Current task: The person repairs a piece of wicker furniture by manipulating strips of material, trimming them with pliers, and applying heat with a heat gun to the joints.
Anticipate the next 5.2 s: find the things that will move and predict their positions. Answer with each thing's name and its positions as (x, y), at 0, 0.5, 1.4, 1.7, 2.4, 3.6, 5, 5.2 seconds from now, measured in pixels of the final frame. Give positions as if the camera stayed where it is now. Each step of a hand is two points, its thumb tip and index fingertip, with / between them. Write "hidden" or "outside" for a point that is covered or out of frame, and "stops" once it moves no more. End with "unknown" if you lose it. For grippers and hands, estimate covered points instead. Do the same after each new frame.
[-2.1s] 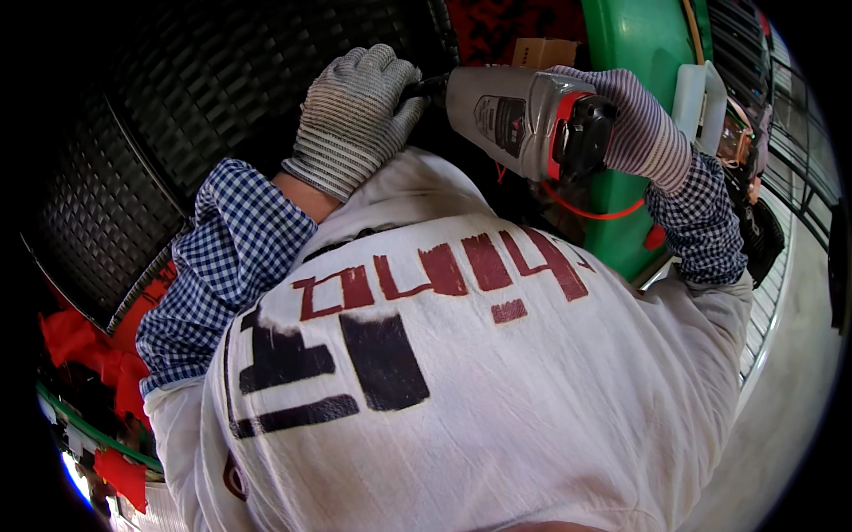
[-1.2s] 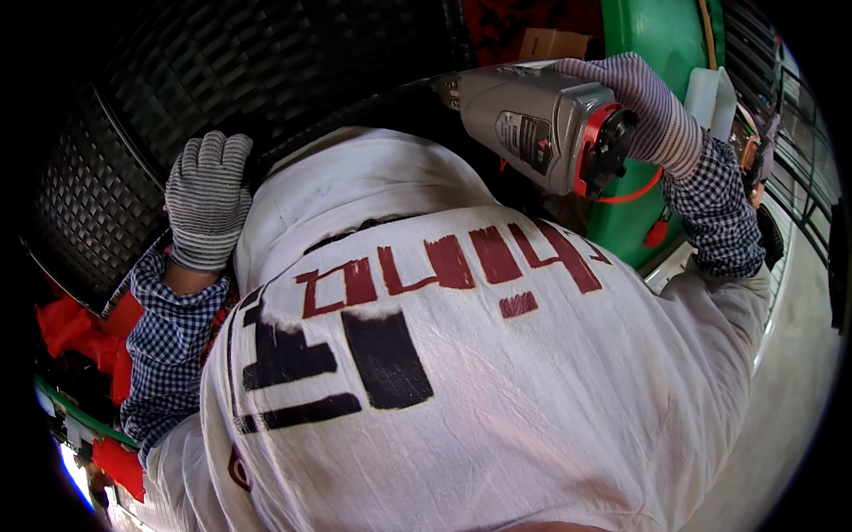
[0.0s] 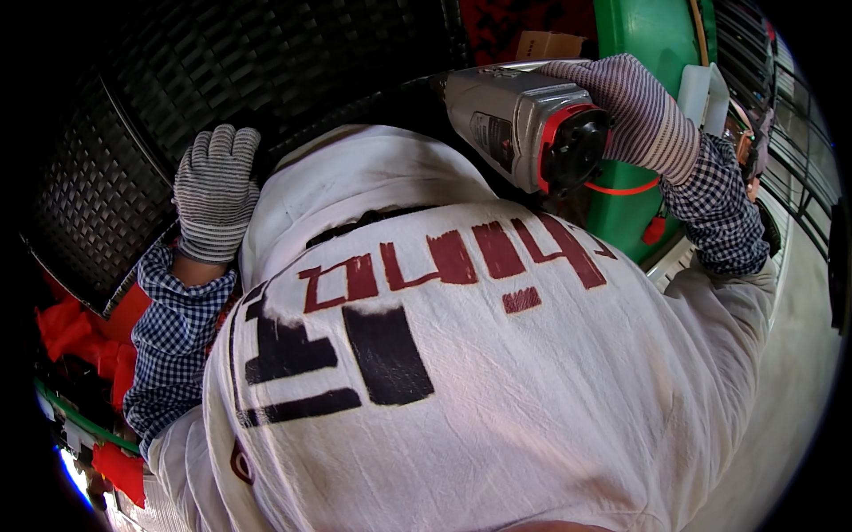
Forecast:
grey and red pneumatic staple gun: (526, 125) (546, 123) (724, 168) (671, 204) (660, 213) stops
red-handled scissors: hidden hidden (662, 224) (662, 224) (662, 224) hidden hidden (643, 228)
left hand: (242, 168)/(249, 128) (247, 166)/(258, 121) (295, 139)/(300, 91) (293, 137)/(300, 91) (286, 141)/(274, 107) (295, 157)/(288, 120) (270, 146)/(262, 98) (327, 113)/(327, 63)
right hand: (557, 122)/(529, 67) (570, 118)/(543, 70) (691, 177)/(705, 166) (654, 193)/(670, 204) (664, 11)/(672, 11) (649, 36)/(658, 27) (644, 225)/(646, 228) (665, 220)/(660, 229)

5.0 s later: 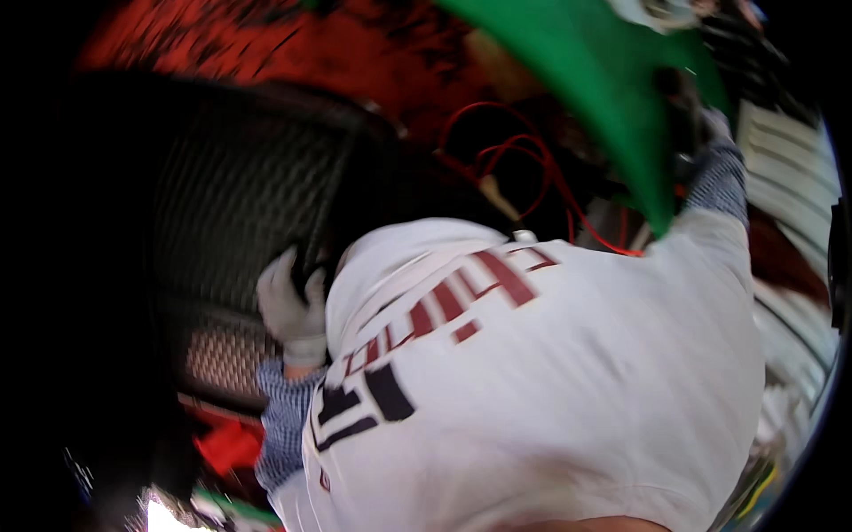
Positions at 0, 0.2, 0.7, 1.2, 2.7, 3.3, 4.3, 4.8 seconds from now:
red-handled scissors: hidden (695, 109) (433, 98) (408, 148) (392, 153) (385, 148) (384, 153) (447, 75)
left hand: (317, 268)/(291, 247) (333, 232)/(307, 208) (330, 187)/(307, 172) (331, 186)/(309, 168) (329, 185)/(310, 173) (327, 185)/(310, 173) (328, 184)/(312, 170) (357, 164)/(340, 155)
right hand: (691, 107)/(696, 108) (705, 89)/(708, 101) (433, 120)/(425, 114) (403, 163)/(406, 166) (389, 165)/(397, 169) (385, 157)/(395, 161) (385, 154)/(403, 172) (433, 64)/(424, 71)

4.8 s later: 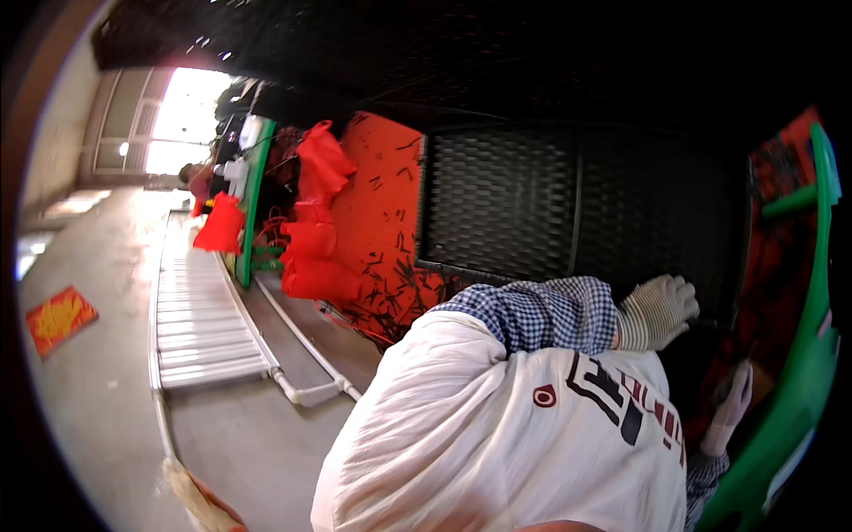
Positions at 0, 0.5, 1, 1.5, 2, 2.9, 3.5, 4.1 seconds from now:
black woven wicker furniture piece: (559, 140) (559, 140) (559, 140) (559, 140) outside (672, 118) (703, 172) (689, 240)
red-handled scissors: (736, 383) (806, 392) (812, 380) (780, 426) stops
left hand: (682, 329)/(686, 312) (683, 327)/(689, 305) (674, 302)/(682, 287) (665, 293)/(674, 276) (674, 303)/(682, 287) (605, 226)/(623, 210) (586, 133)/(587, 130) (553, 115)/(560, 109)
right hand: (740, 367)/(735, 359) (803, 391)/(811, 387) unknown

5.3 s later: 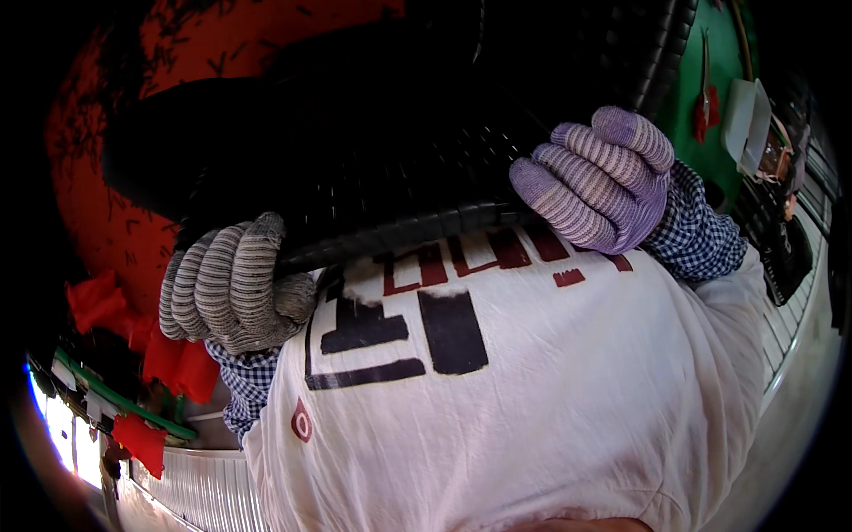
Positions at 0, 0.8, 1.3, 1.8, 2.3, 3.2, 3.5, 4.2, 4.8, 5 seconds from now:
black woven wicker furniture piece: (459, 146) outside hidden hidden hidden outside hidden hidden hidden hidden
left hand: (314, 261)/(277, 211) (289, 211)/(253, 179) (286, 183)/(250, 146) (245, 129)/(210, 87) (153, 67)/(113, 57) (138, 90)/(146, 49) (152, 33)/(174, 18) (120, 91)/(121, 55) (108, 87)/(121, 49) (113, 69)/(123, 42)
right hand: (529, 163)/(510, 168) (533, 138)/(495, 126) (500, 48)/(476, 18) unknown

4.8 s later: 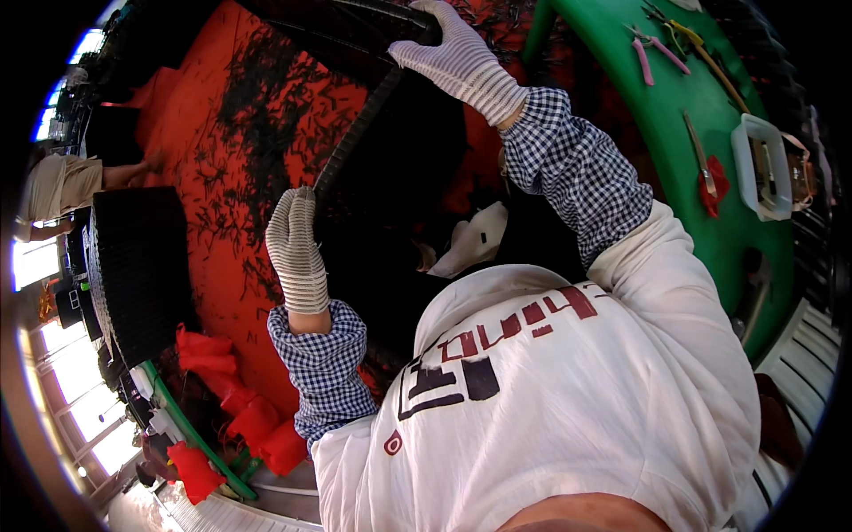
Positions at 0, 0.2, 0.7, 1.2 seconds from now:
black woven wicker furniture piece: (386, 86) (379, 86) (361, 74) (340, 98)
left hand: (296, 202)/(303, 182) (302, 194)/(303, 179) (336, 204)/(331, 186) (402, 215)/(403, 211)
right hand: (389, 47)/(413, 14) (385, 50)/(407, 9) (391, 25)/(418, 9) (392, 29)/(394, 3)

